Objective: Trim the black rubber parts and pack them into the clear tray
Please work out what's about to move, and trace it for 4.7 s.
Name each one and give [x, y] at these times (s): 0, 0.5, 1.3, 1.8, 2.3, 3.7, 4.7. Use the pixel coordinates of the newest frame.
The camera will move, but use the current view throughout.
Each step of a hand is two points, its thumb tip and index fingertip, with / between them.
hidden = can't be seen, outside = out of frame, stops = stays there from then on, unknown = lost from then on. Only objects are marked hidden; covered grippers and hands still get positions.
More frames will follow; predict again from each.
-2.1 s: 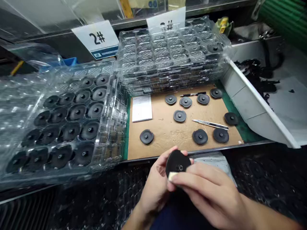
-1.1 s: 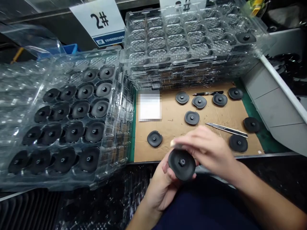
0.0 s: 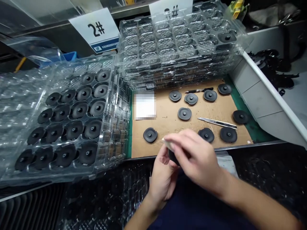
black rubber disc: [174, 156] [177, 159] [175, 160] [174, 163] [173, 172] hidden [172, 159]
cream wedge-shaped sponge: [166, 143] [180, 149] [182, 152] [200, 151] [157, 157] [150, 168] [172, 136]
left hand: [174, 158]/[169, 138] [169, 164]/[172, 143] [171, 172]/[172, 145] [166, 171]/[172, 145] [167, 161]/[174, 144] [162, 160]/[174, 149] [180, 173]/[153, 146]
right hand: [179, 152]/[167, 147] [194, 152]/[181, 148] [193, 159]/[180, 153] [204, 150]/[197, 146] [177, 158]/[164, 154] [166, 164]/[152, 160] [194, 156]/[190, 153]

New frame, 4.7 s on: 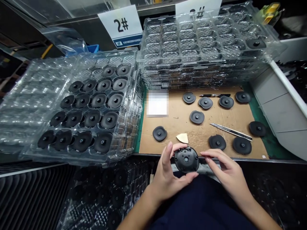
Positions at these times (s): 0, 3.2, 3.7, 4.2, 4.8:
black rubber disc: hidden hidden [304, 58] outside [199, 154]
right hand: [206, 160]/[201, 156] outside [301, 54]/[301, 55] outside [206, 164]/[207, 140]

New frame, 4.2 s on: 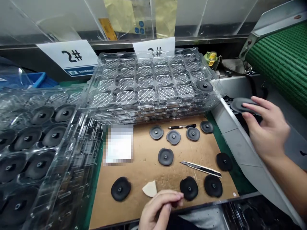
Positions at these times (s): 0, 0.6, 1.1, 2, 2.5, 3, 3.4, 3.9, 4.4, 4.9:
black rubber disc: [245, 105] outside outside outside outside outside outside outside outside outside
cream wedge-shaped sponge: [150, 189] [150, 189] [144, 203] outside outside outside outside outside outside [166, 217]
right hand: [246, 113]/[247, 103] outside/[171, 217] [145, 211]/[142, 201] outside outside outside outside outside outside outside/[157, 218]

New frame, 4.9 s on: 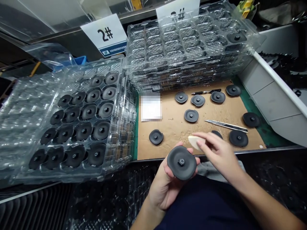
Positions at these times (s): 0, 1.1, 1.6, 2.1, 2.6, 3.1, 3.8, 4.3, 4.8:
black rubber disc: [182, 162] [182, 173] [186, 173] [178, 167] [172, 162] [168, 151] [163, 156] [176, 163] [182, 180]
cream wedge-shaped sponge: [195, 142] [196, 145] [195, 156] [180, 143] [198, 141] [159, 153] [179, 139] stops
left hand: [171, 167]/[180, 145] [172, 180]/[184, 151] [178, 180]/[188, 152] unknown
right hand: [197, 146]/[190, 139] [200, 147]/[191, 141] [207, 163]/[195, 154] [189, 149]/[179, 146] [196, 143]/[191, 136] [174, 167]/[159, 160] [183, 144]/[177, 138] [193, 166]/[187, 154] [189, 185]/[181, 170]

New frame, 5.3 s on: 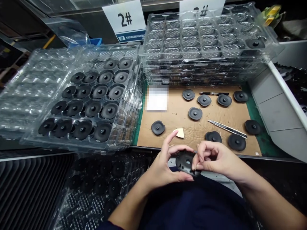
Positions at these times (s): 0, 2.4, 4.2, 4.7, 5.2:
black rubber disc: [188, 163] [95, 64] stops
black rubber disc: hidden hidden outside outside [226, 149]
left hand: [194, 183]/[177, 131] [151, 219]/[161, 210] unknown

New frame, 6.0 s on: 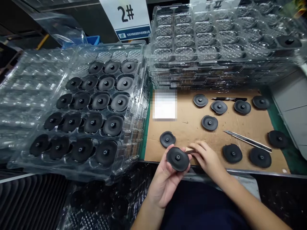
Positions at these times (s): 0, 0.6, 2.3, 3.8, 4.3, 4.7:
black rubber disc: [178, 158] [183, 156] hidden hidden [191, 156] [187, 157]
cream wedge-shaped sponge: [189, 149] [194, 170] [200, 141] [198, 139] [220, 143] [192, 148]
left hand: [170, 161]/[173, 146] [192, 164]/[187, 143] unknown
right hand: [194, 151]/[187, 147] [201, 166]/[187, 159] [230, 146]/[215, 141] [216, 150]/[202, 140] [224, 148]/[218, 137] [226, 171]/[209, 159]

